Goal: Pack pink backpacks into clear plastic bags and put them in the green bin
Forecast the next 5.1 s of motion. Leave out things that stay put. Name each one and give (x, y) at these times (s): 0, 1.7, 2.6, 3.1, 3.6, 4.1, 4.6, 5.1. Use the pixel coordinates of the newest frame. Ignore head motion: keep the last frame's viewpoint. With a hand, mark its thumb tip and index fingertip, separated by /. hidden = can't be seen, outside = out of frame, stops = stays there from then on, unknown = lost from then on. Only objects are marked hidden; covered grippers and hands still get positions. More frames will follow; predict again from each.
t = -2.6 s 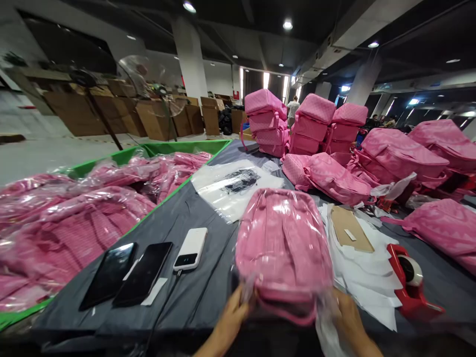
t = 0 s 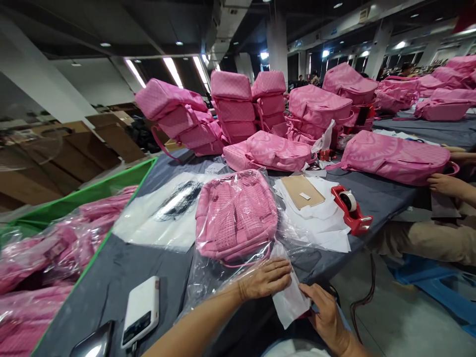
pink backpack: (236, 216) (236, 216) (236, 216) (236, 216) (236, 216) (236, 216) (236, 216) (237, 231)
clear plastic bag: (234, 234) (244, 236) (244, 246) (248, 248) (249, 246) (252, 246) (240, 241) (240, 241)
left hand: (284, 284)/(290, 281) (306, 286)/(306, 268) (175, 337)/(183, 332) (168, 348)/(179, 349) (174, 329)/(181, 342) outside/(190, 348) (166, 328)/(183, 328) (250, 298)/(235, 279)
right hand: (308, 299)/(298, 289) (324, 254)/(318, 247) (331, 255)/(334, 251) (333, 256)/(334, 258) unknown

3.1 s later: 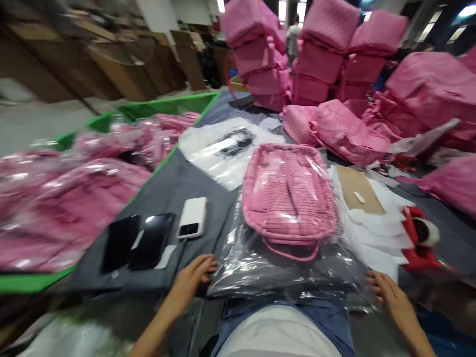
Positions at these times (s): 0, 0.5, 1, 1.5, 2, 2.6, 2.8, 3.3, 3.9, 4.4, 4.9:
clear plastic bag: (289, 220) (292, 220) (293, 221) (289, 212) (289, 212) (290, 209) (289, 210) (289, 213) (289, 213) (289, 209) (288, 207)
left hand: (212, 262)/(215, 264) (218, 250)/(217, 261) (208, 274)/(224, 270) (214, 247)/(221, 252) (287, 268)/(278, 244) (279, 244)/(278, 236) (264, 297)/(267, 251) (212, 265)/(211, 266) (288, 277)/(281, 262) (273, 240)/(273, 242) (274, 228)/(268, 238)

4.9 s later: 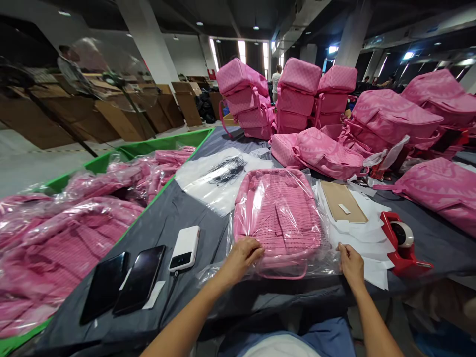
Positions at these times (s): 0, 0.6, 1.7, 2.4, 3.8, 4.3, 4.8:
right hand: (341, 241)/(337, 252) (401, 256)/(404, 262) (407, 269)/(414, 287) (296, 245)/(301, 246) unknown

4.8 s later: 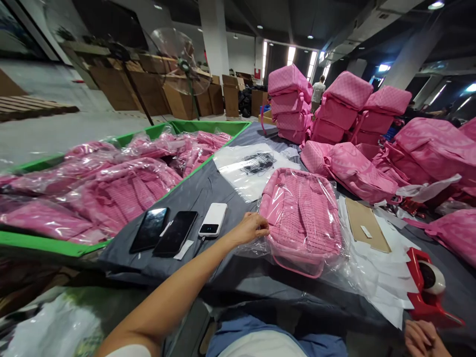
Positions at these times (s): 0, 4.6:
pink backpack: (360, 173) (288, 244)
left hand: (269, 232)/(266, 234) (262, 252)/(255, 228)

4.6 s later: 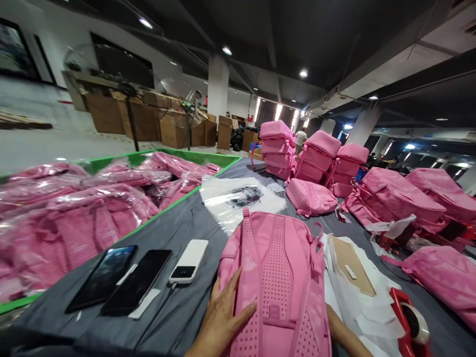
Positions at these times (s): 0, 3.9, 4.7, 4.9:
pink backpack: (275, 288) (287, 279) (273, 295) (276, 297)
left hand: (245, 301)/(239, 271) (312, 244)/(310, 227) (284, 325)/(291, 291) outside/(299, 340)

